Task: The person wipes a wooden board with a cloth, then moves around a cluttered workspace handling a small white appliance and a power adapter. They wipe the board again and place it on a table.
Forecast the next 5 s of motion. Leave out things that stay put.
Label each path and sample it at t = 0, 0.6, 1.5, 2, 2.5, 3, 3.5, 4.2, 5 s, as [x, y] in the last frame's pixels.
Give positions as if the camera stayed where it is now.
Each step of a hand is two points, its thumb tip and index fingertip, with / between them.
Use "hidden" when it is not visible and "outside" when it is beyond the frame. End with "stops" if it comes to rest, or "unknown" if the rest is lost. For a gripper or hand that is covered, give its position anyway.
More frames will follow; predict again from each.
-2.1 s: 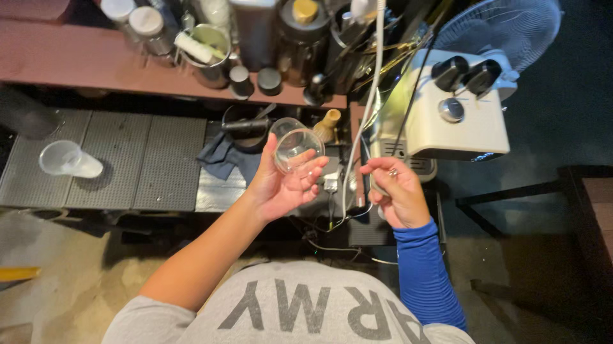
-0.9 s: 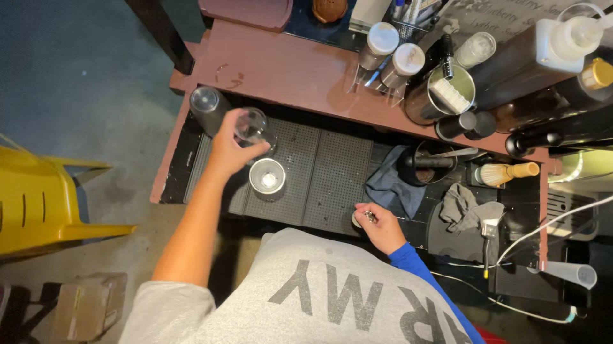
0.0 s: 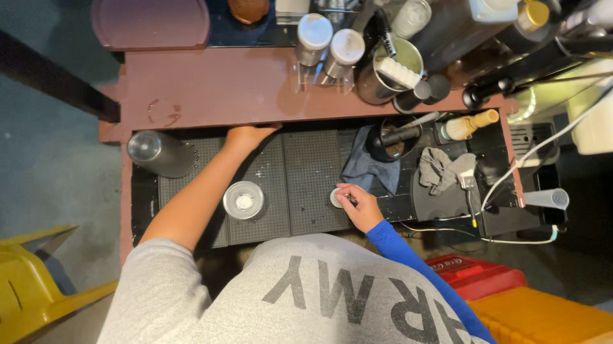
clear plastic cup with white residue: [243, 200] [243, 200] [186, 306] outside outside outside hidden hidden hidden
flat round metal puck screen: [338, 198] [362, 198] [294, 216] [141, 306] [129, 308] [115, 311] [96, 315] [399, 273] [317, 103]
small shiny metal disc: hidden hidden hidden hidden hidden hidden hidden [423, 291] [427, 203]
left hand: [280, 126]/[267, 107] [249, 170]/[246, 151] [214, 306]/[143, 303] outside outside outside [56, 337]/[40, 322] [397, 272]/[404, 272] [313, 92]/[315, 90]
right hand: [339, 198]/[339, 194] [368, 190]/[361, 191] [284, 219]/[278, 210] [125, 304]/[127, 309] outside outside [89, 311]/[79, 317] [427, 304]/[432, 298] [435, 204]/[434, 199]

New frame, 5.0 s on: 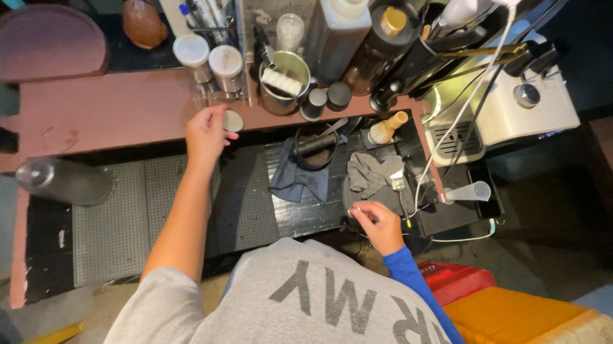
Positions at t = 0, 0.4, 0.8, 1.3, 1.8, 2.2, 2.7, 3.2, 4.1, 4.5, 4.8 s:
small shiny metal disc: [351, 211] [358, 105] stops
black metal cup with handle: [544, 57] [544, 57] [544, 57] [540, 51] outside outside [504, 163] [372, 181] [263, 217] [246, 154] [248, 152]
black metal cup with handle: [517, 59] [517, 59] [517, 59] [517, 59] [531, 56] outside [409, 168] [270, 231] [257, 231] hidden hidden
left hand: [223, 112]/[228, 109] [225, 115]/[216, 102] [253, 148]/[259, 156] [538, 141]/[525, 139] [527, 71]/[526, 42] [609, 118]/outside [408, 185]/[422, 142] [271, 242]/[269, 193] [253, 203]/[229, 178] [220, 181]/[211, 179] [218, 173]/[227, 177]
right hand: [356, 211]/[356, 206] [362, 106]/[363, 102] [485, 134]/[479, 119] [534, 49]/[558, 32] outside outside [540, 158]/[497, 137] [399, 181]/[365, 170] [267, 224]/[260, 209] [252, 171]/[260, 138] [250, 171]/[259, 136]

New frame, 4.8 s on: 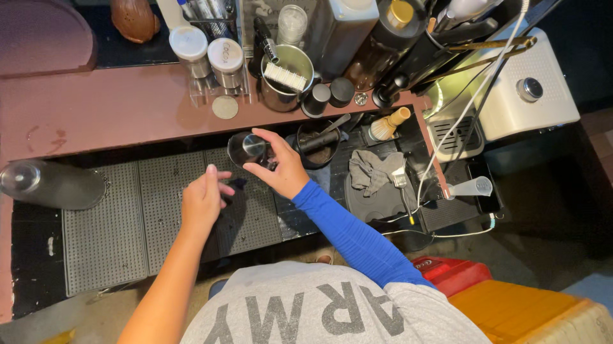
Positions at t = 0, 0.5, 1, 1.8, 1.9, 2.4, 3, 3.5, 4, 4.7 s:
steel filter basket: [529, 90] [529, 90] [529, 90] [492, 132] [456, 140] [312, 171] [236, 104] stops
left hand: [216, 172]/[226, 176] [228, 182]/[221, 180] [310, 161]/[347, 183] [403, 168]/[400, 160] [410, 164]/[407, 153] [311, 193]/[307, 173] [239, 193]/[244, 196] [285, 177]/[286, 197] [390, 187]/[386, 187] [416, 196]/[412, 195]
right hand: [250, 169]/[258, 133] [243, 164]/[253, 139] [299, 227]/[298, 206] [524, 125]/[486, 113] [486, 127]/[449, 119] [325, 165]/[308, 156] [242, 134]/[224, 105] [373, 178]/[372, 172] [548, 111]/[543, 87] [523, 140]/[522, 116]

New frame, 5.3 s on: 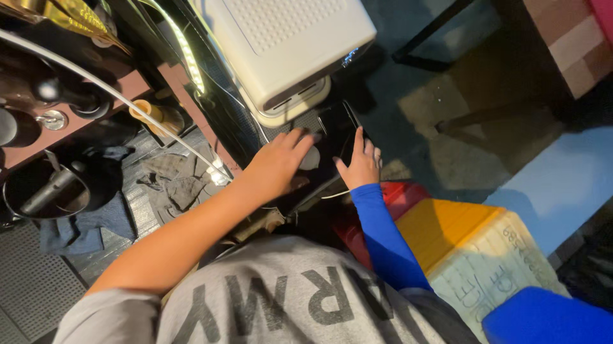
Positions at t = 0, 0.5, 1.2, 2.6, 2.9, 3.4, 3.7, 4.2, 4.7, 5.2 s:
clear plastic jigger: [307, 158] [210, 223] outside hidden hidden hidden hidden hidden hidden hidden
black smartphone with charging cable: [341, 132] [345, 221] [98, 260] hidden [77, 298] [122, 227] [119, 233] [129, 234] [129, 234] hidden
black round knock box with spoon: [50, 189] [50, 189] [50, 189] [50, 189] [50, 189] [78, 177] [52, 227] outside outside outside
dark blue-grey cloth: [84, 227] [84, 227] [84, 227] [84, 227] [84, 227] [84, 227] [84, 227] [90, 180] [158, 159] outside
crumpled grey rag: [175, 180] [175, 180] [175, 180] [175, 180] [175, 180] [175, 180] [175, 180] [175, 180] [207, 157] hidden
left hand: [302, 183]/[311, 138] [209, 252]/[202, 210] outside outside [40, 330]/[35, 303] [71, 195]/[67, 160] [37, 240]/[47, 194] outside outside outside/[43, 315]
right hand: [335, 161]/[363, 127] [356, 234]/[345, 220] [117, 257]/[147, 234] outside outside/[177, 341] [129, 249]/[168, 231] [116, 247]/[154, 231] [71, 189]/[87, 168] [172, 165]/[188, 148] outside

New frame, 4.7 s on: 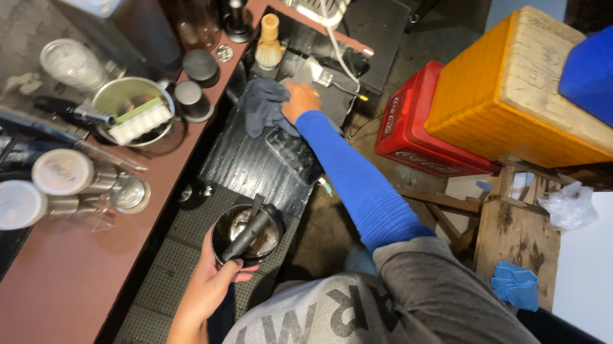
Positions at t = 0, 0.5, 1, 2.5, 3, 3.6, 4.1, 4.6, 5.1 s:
black round knock box with spoon: [247, 235] [309, 247] outside outside stops
dark blue-grey cloth: [265, 105] [424, 183] outside outside outside outside stops
crumpled grey rag: [302, 78] hidden hidden outside outside stops
light blue cloth: [515, 285] [515, 285] [515, 285] [504, 296] [519, 326] outside outside outside outside
left hand: [236, 261]/[224, 219] [290, 262]/[293, 218] outside [486, 298]/[495, 274] [516, 324]/[509, 315] outside outside outside outside
right hand: [281, 100]/[282, 83] [449, 206]/[453, 194] outside outside outside outside outside outside outside

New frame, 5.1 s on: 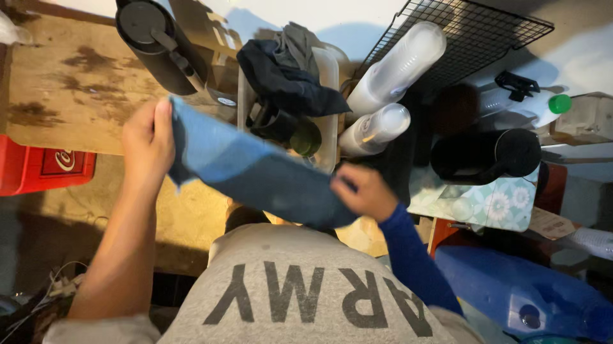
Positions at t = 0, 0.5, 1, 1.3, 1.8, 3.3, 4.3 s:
light blue cloth: [254, 170] [280, 129] [283, 114] [289, 113] [282, 101] [282, 101] hidden
left hand: [163, 106]/[169, 117] [220, 40]/[230, 59] [212, 34]/[226, 39] [241, 28]/[218, 15] [240, 107]/[228, 88] [215, 181]/[199, 160] outside
right hand: [336, 187]/[339, 184] [332, 69]/[333, 71] [348, 54]/[353, 48] [341, 55]/[353, 56] [322, 137]/[329, 124] [278, 160]/[284, 129] outside

